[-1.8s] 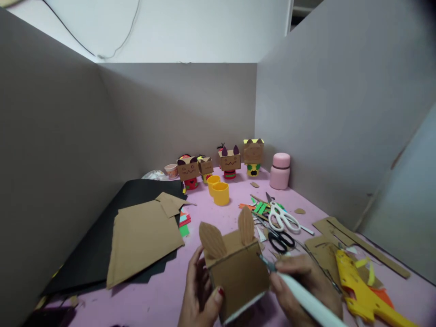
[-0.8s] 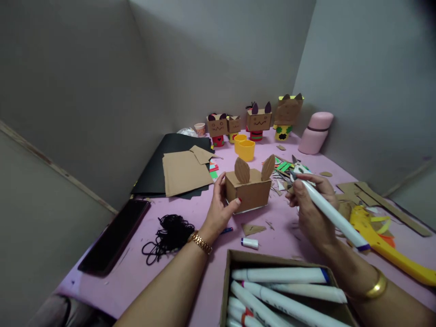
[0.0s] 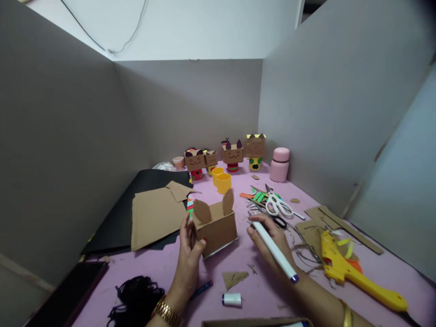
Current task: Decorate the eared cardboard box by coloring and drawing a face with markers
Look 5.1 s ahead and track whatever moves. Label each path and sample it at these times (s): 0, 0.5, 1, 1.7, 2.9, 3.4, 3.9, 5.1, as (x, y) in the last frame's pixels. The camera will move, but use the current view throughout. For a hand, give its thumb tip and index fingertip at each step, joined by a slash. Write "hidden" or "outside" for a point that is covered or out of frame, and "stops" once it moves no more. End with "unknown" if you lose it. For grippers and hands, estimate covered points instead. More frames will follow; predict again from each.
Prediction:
uncapped white marker with purple end: (274, 250) (308, 234) (303, 242) (301, 238) (297, 235) (297, 236) (296, 235) (293, 237)
bunch of white markers: outside outside outside outside outside outside outside (293, 321)
left hand: (202, 235)/(189, 214) (208, 239)/(195, 212) (203, 244)/(195, 231) outside outside outside outside (238, 317)/(252, 306)
right hand: (249, 229)/(250, 222) (273, 213)/(267, 217) (268, 219)/(265, 219) (268, 217)/(265, 220) (265, 217)/(262, 220) (265, 218)/(262, 221) (264, 218)/(261, 221) (264, 213)/(263, 214)

